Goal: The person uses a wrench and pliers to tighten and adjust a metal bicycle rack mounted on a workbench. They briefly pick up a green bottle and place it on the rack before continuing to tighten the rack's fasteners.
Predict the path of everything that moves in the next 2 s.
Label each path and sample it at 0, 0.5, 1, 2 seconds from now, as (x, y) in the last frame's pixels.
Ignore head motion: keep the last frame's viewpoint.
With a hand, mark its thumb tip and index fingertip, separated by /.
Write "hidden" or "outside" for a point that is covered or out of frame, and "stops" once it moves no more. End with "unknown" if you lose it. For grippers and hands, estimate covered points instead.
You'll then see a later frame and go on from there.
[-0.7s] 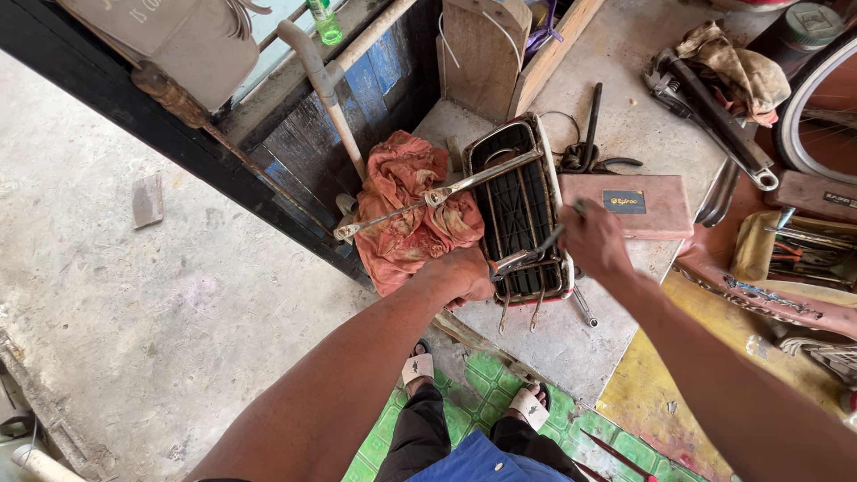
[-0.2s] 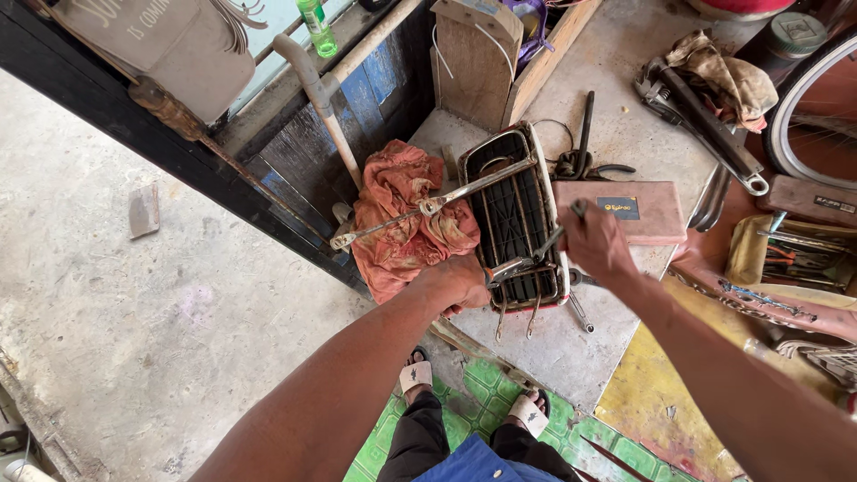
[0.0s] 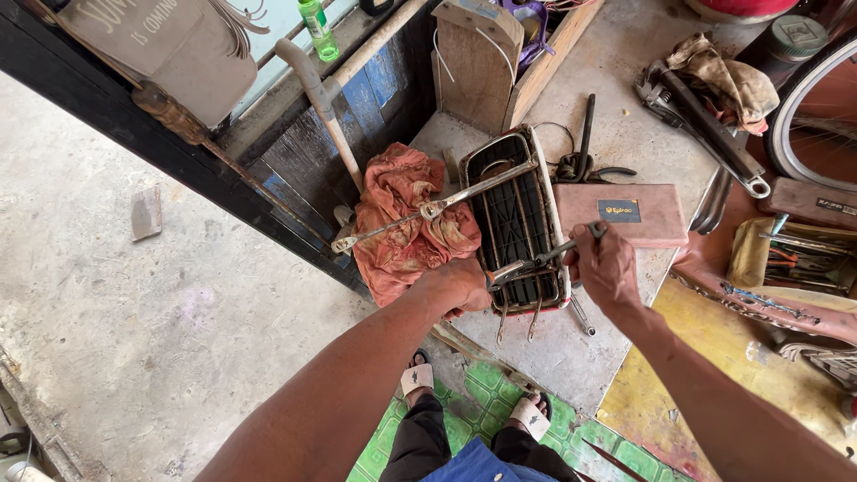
metal wrench: (566, 246) (564, 254) (530, 237) (550, 239)
right hand: (581, 224)/(574, 245) (579, 237)/(572, 252) (525, 205)/(541, 222) (565, 223)/(565, 239)

